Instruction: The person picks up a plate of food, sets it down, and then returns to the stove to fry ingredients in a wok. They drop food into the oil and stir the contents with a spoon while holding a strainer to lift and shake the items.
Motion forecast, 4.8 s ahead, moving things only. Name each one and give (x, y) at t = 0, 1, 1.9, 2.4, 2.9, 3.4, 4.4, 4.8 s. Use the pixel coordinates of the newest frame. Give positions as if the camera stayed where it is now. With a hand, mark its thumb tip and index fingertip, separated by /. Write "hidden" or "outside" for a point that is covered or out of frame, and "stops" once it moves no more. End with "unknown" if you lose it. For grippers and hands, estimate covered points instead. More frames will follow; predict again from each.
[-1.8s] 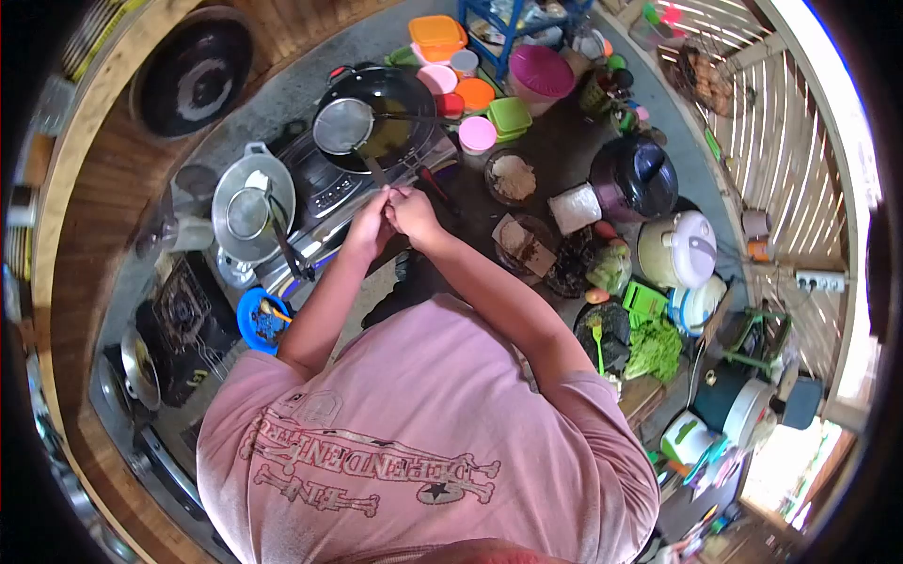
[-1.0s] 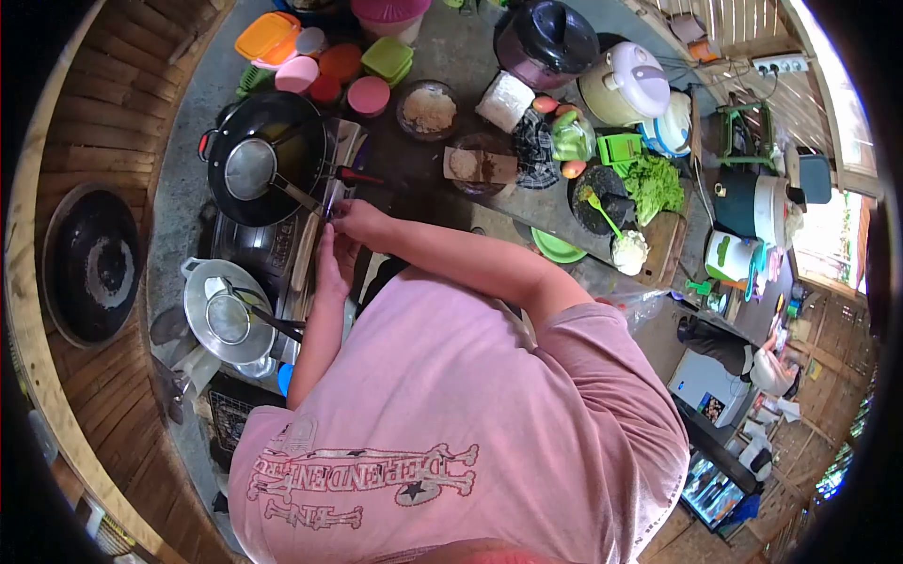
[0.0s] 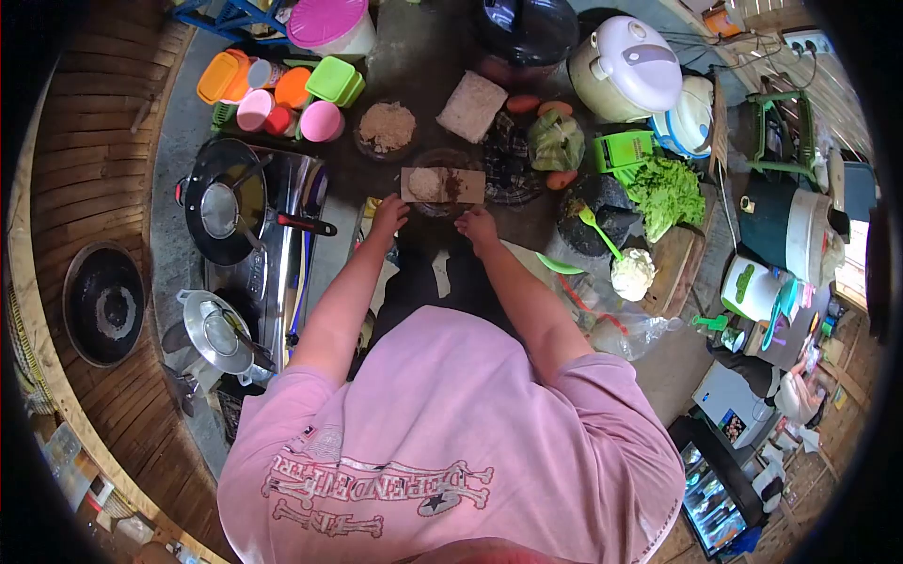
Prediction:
plate of rice on brown paper: (443, 185) (477, 220) (565, 433) (621, 465) (661, 468) (724, 426) (774, 345) (775, 332)
left hand: (400, 196)/(399, 190) (397, 216)/(429, 208) (544, 392)/(549, 389) (621, 441)/(618, 437) (667, 449)/(660, 447) (731, 409)/(722, 411) (765, 365)/(759, 349) (767, 352)/(761, 337)
right hand: (465, 208)/(463, 204) (523, 215)/(517, 198) (578, 446)/(586, 438) (619, 478)/(626, 465) (655, 479)/(662, 469) (713, 437)/(718, 428) (765, 356)/(768, 347) (771, 343)/(772, 333)

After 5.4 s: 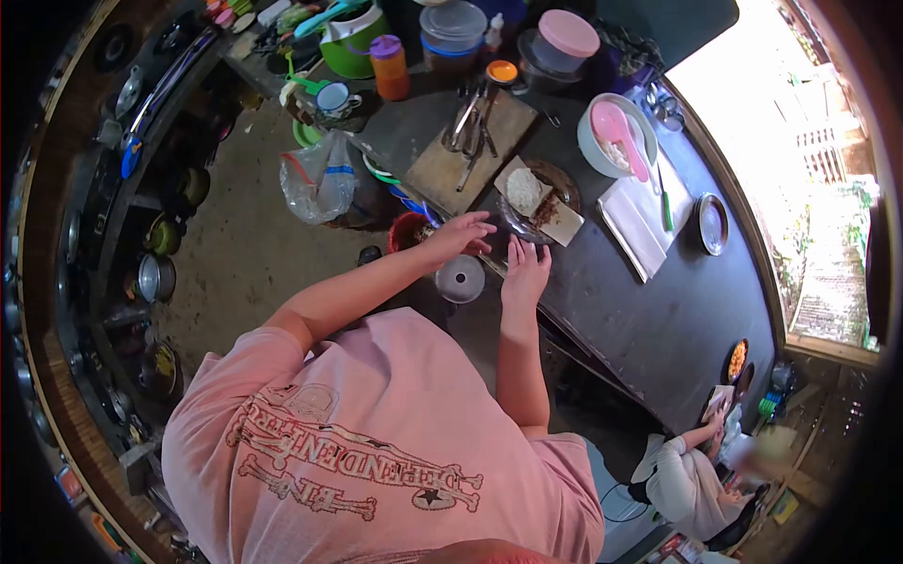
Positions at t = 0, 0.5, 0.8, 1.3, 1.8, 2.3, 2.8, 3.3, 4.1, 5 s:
left hand: (483, 227)/(486, 213) (332, 229)/(345, 223) (226, 232)/(237, 224) (159, 247)/(165, 241) (147, 183)/(154, 179) (142, 132)/(148, 128) (139, 95)/(144, 93) (154, 65)/(158, 66) (167, 47)/(169, 49) (161, 50)/(163, 52)
right hand: (531, 241)/(540, 236) (378, 255)/(377, 246) (270, 220)/(272, 214) (211, 208)/(213, 206) (197, 139)/(200, 141) (179, 85)/(182, 87) (168, 65)/(169, 65) (188, 31)/(191, 32) (236, 22)/(238, 18) (239, 18)/(241, 18)

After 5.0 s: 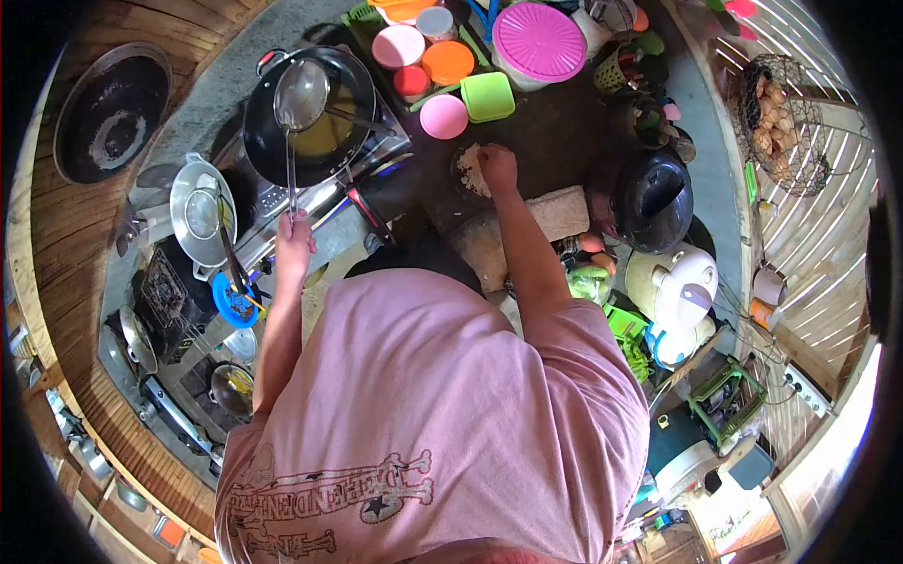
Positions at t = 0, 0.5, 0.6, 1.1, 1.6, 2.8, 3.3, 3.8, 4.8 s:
mesh strainer with flat metal handle: (301, 104) (299, 107) (298, 108) (293, 113) (267, 127) (222, 142) (224, 141) (219, 144) (218, 147)
handful of pale food shreds: hidden (492, 163) (493, 161) (502, 160) (509, 137) (305, 134) (312, 126) (324, 124) (324, 124)
left hand: (301, 217)/(304, 212) (306, 214)/(314, 214) (308, 216)/(317, 215) (315, 221)/(323, 217) (298, 227)/(308, 222) (250, 235)/(261, 230) (252, 237)/(260, 232) (247, 240)/(257, 235) (245, 244)/(255, 239)
right hand: (481, 152)/(482, 148) (488, 153)/(490, 151) (488, 156)/(491, 151) (493, 157)/(494, 153) (490, 142)/(490, 135) (182, 96)/(178, 99) (230, 118)/(229, 117) (218, 110)/(217, 111) (188, 107)/(187, 112)

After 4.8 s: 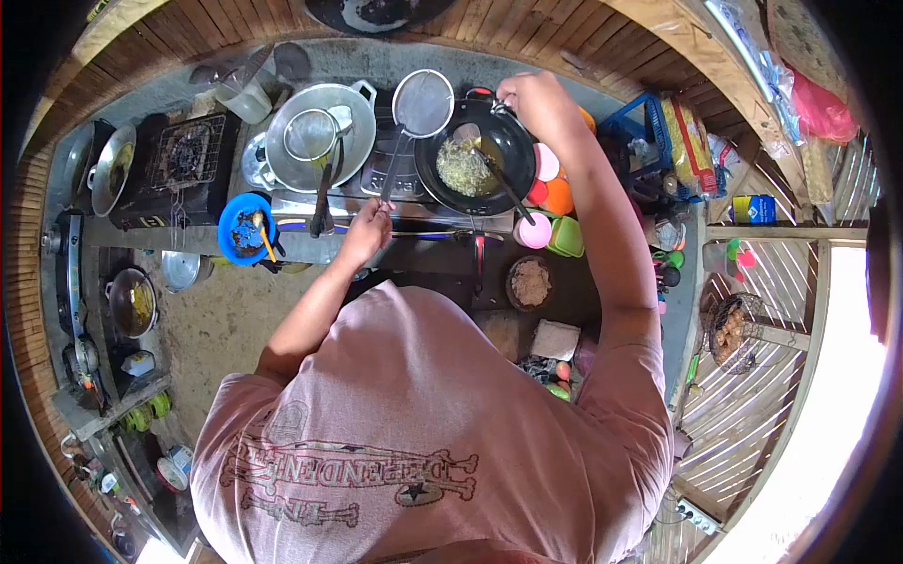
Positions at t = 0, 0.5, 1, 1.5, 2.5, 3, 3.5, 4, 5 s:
mesh strainer with flat metal handle: (420, 113) (426, 109) (424, 107) (431, 111) (422, 121) (433, 126) (439, 122) (414, 118) (428, 118)
metal spoon with dark handle: (492, 166) (492, 166) (492, 166) (492, 166) (519, 159) (515, 176) (544, 175) (544, 185) (542, 172)
left hand: (386, 202)/(393, 206) (385, 197)/(392, 201) (375, 191)/(383, 197) (376, 194)/(383, 197) (399, 220)/(404, 221) (403, 213)/(401, 223) (407, 207)/(418, 209) (421, 213)/(424, 213) (408, 215)/(405, 220)
right hand: (515, 94)/(506, 93) (535, 82)/(521, 75) (513, 92)/(510, 88) (540, 199)/(552, 192) (544, 174)/(545, 166) (546, 198)/(549, 189) (570, 208)/(573, 197) (565, 217)/(568, 204) (569, 202)/(573, 192)

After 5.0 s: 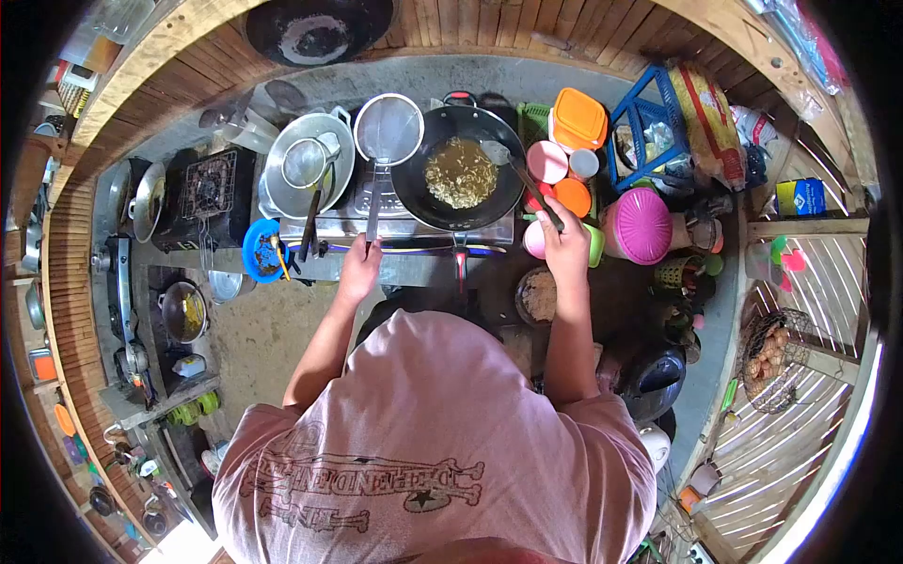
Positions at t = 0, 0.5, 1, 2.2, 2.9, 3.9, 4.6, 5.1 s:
metal spoon with dark handle: (519, 176) (502, 167) (502, 179) (526, 165) (527, 169) (499, 179) (501, 180) (501, 188)
left hand: (377, 237)/(378, 242) (375, 242)/(374, 250) (370, 240)/(371, 247) (362, 237)/(361, 243) stops
right hand: (539, 210)/(547, 197) (528, 180)/(531, 180) (518, 209)/(523, 190) (546, 197)/(555, 185) (542, 202)/(552, 190) (520, 205)/(528, 194) (528, 206)/(536, 195) (531, 213)/(537, 201)

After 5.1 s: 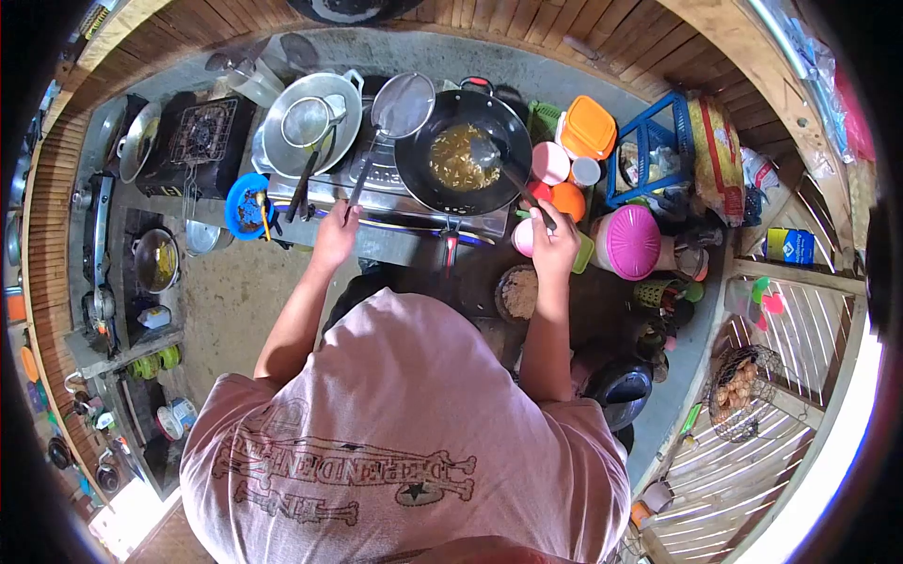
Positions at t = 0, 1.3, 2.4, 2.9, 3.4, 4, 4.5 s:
metal spoon with dark handle: (512, 179) (522, 176) (518, 171) (529, 167) (515, 173) (519, 174) (512, 168)

